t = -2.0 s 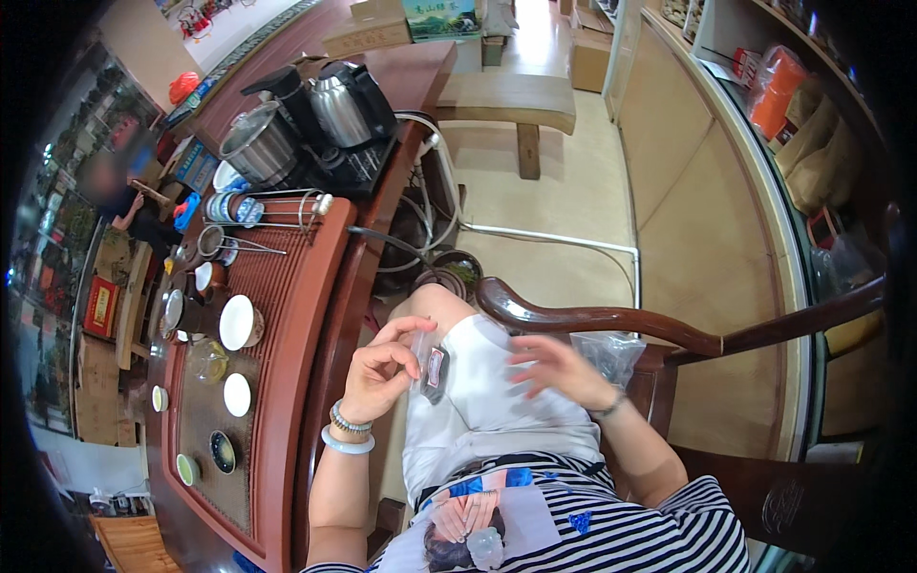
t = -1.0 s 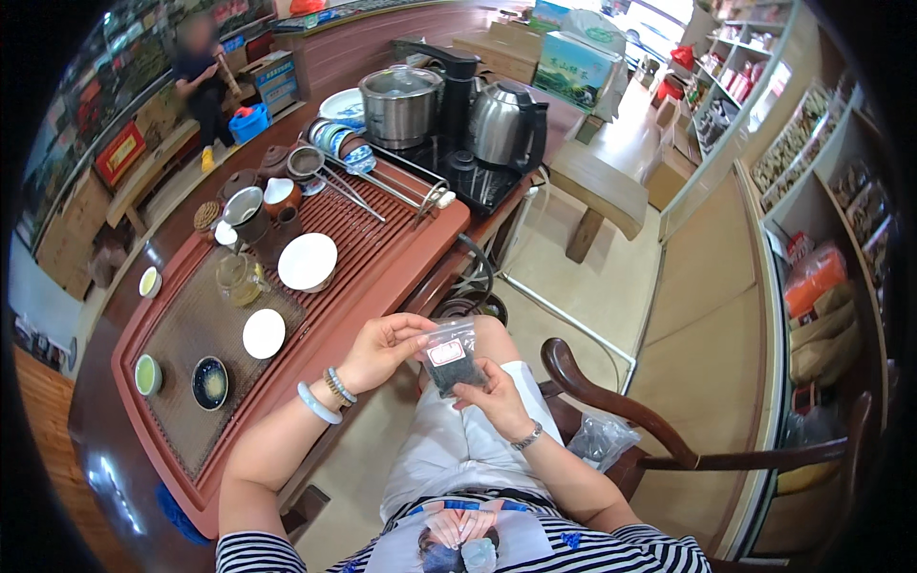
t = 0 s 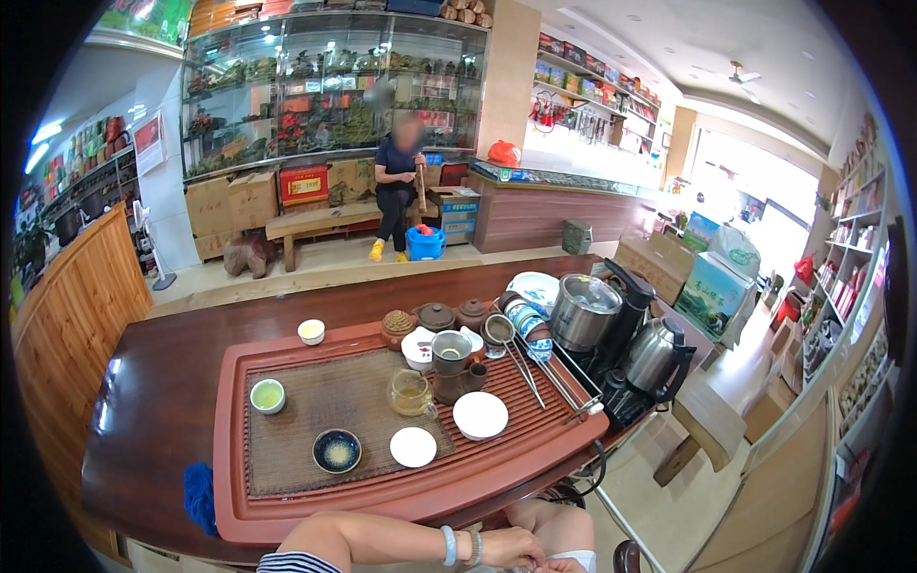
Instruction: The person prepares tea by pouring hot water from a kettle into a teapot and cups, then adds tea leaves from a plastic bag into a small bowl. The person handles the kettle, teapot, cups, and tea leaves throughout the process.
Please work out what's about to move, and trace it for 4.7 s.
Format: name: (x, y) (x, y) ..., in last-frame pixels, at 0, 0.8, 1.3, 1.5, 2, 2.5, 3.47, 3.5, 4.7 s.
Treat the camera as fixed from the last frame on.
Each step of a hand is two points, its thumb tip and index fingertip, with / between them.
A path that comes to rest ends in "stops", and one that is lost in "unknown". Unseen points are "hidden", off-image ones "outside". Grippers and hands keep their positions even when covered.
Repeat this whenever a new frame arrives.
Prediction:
small zip bag of tea leaves: hidden hidden hidden (534, 553) (536, 557) (558, 544) (537, 534) (538, 531) (530, 434)
left hand: (529, 566)/(539, 564) (533, 568)/(541, 566) (534, 546)/(542, 544) (534, 543)/(542, 541) (534, 544)/(544, 543) (531, 553)/(541, 543) (535, 543)/(527, 538) (536, 541)/(530, 536) (528, 437)/(527, 421)
right hand: (538, 570)/outside (543, 570)/outside (553, 543)/(543, 550) (554, 543)/(545, 545) (553, 548)/(544, 549) (566, 539)/(569, 540) (538, 530)/(540, 527) (538, 530)/(544, 522) (507, 449)/(510, 426)

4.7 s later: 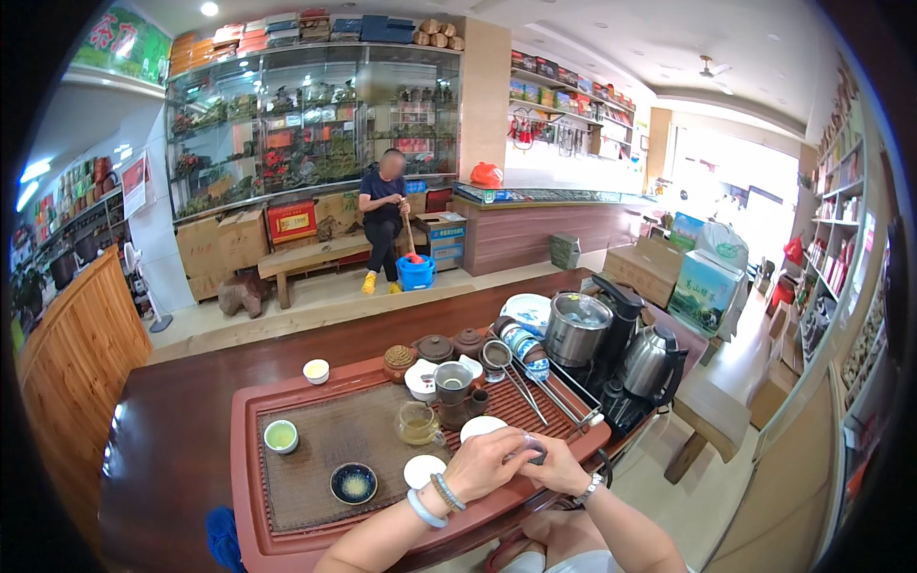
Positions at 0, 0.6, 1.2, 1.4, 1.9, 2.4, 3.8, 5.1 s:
small zip bag of tea leaves: (533, 451) (529, 414) (515, 415) (514, 419) (513, 424) stops
left hand: (531, 454)/(528, 440) (538, 571)/(538, 560) (537, 570)/(531, 561) (536, 571)/(533, 561) outside/(531, 562) outside/(530, 565) outside/(526, 567) outside/(522, 565)
right hand: (512, 467)/(513, 446) (525, 436)/(523, 407) (519, 435)/(505, 408) (522, 438)/(508, 411) (524, 440)/(508, 415) (524, 437)/(506, 415) (519, 435)/(504, 411) (516, 437)/(501, 413)

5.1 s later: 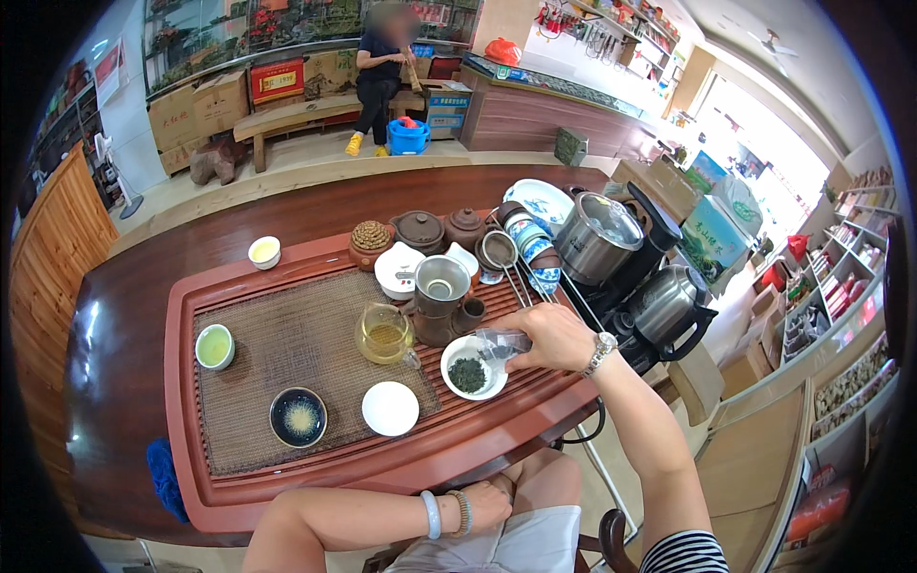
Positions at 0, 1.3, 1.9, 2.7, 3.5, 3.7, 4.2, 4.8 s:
small zip bag of tea leaves: (503, 344) (563, 446) (542, 472) (537, 488) (536, 493) (536, 494) (530, 504) (534, 501)
left hand: (494, 528)/(488, 512) (536, 484)/(549, 443) (538, 500)/(522, 487) (530, 475)/(532, 473) (533, 478)/(533, 479) (535, 478)/(535, 478) (535, 492)/(532, 492) (522, 489)/(518, 489)
right hand: (511, 368)/(496, 332) (540, 468)/(541, 418) (522, 492)/(555, 440) (553, 480)/(553, 478) (558, 485)/(555, 484) (559, 485)/(553, 487) (543, 496)/(541, 490) (559, 493)/(547, 496)

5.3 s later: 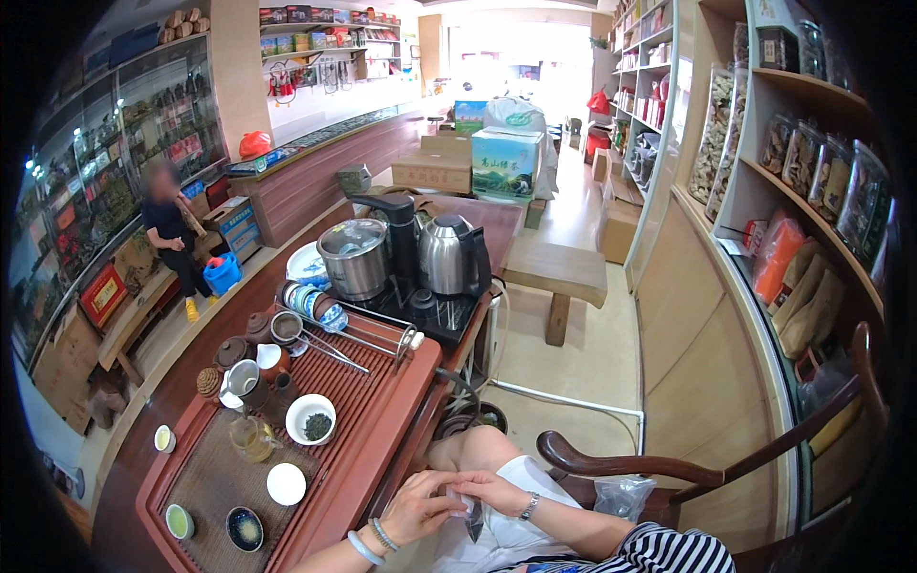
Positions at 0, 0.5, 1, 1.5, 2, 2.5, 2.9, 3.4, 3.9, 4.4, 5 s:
small zip bag of tea leaves: (471, 516) (454, 515) (461, 515) (447, 510) (452, 502) (459, 491) (459, 479) (464, 493) hidden hidden hidden
larger clear plastic bag of tea packets: (622, 497) (622, 497) (622, 497) (615, 504) (612, 500) (515, 488) (450, 536) (432, 546) (444, 546) (455, 535) (454, 542)
left hand: (448, 509)/(467, 503) (448, 510)/(450, 507) (442, 505)/(452, 499) (456, 521)/(451, 510) (448, 513)/(460, 484) (438, 479)/(451, 477) (447, 472)/(459, 461) (471, 513)/(477, 507) (477, 535)/(482, 518) (463, 512)/(461, 494) (460, 520)/(463, 505)
right hand: (453, 483)/(446, 489) (458, 510)/(465, 504) (539, 497)/(543, 492) (627, 491)/(632, 489) (634, 502)/(640, 500) (561, 498)/(566, 487) (501, 517)/(499, 509) (480, 522)/(476, 517) (455, 545)/(456, 536) (464, 526)/(461, 517) (452, 534)/(446, 528)

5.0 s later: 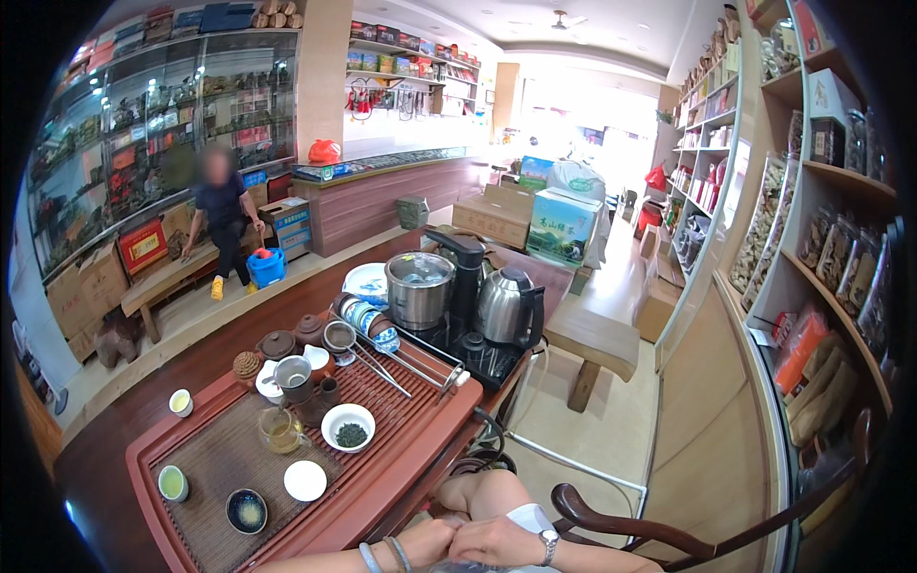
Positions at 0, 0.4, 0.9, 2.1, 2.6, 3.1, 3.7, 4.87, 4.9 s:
larger clear plastic bag of tea packets: (461, 566) (479, 543) (484, 547) (480, 550) (479, 547) (483, 549) (475, 550) stops
left hand: (461, 551)/(467, 538) (466, 533)/(467, 521) (465, 538)/(461, 536) (464, 532)/(464, 526) (471, 537)/(472, 533) (467, 539)/(471, 533) (461, 533)/(464, 521) (456, 524)/(453, 521) (456, 524)/(453, 522)
right hand: (457, 560)/(452, 554) (480, 528)/(478, 519) (487, 540)/(495, 530) (508, 537)/(511, 533) (514, 536)/(517, 532) (512, 542)/(510, 537) (498, 539)/(498, 536) (516, 538)/(521, 533) (512, 539)/(518, 534)

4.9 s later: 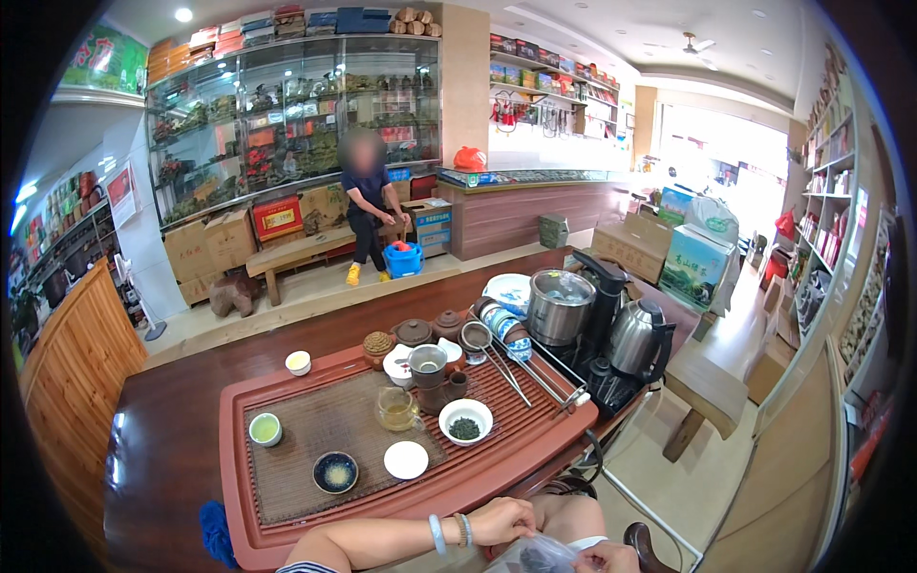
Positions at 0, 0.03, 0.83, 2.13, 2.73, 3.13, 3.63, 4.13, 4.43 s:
left hand: (530, 535)/(529, 532) (530, 536)/(528, 532) (534, 538)/(535, 534) (531, 545)/(530, 537) (523, 531)/(523, 528) (526, 547)/(532, 541) (531, 551)/(537, 545) stops
right hand: (580, 562)/(586, 559) (576, 562)/(583, 558) (578, 565)/(581, 558) outside/(577, 571) (578, 571)/(583, 570) (572, 570)/(576, 566) (559, 568)/(567, 568) (534, 566)/(541, 565) (530, 566)/(537, 564)

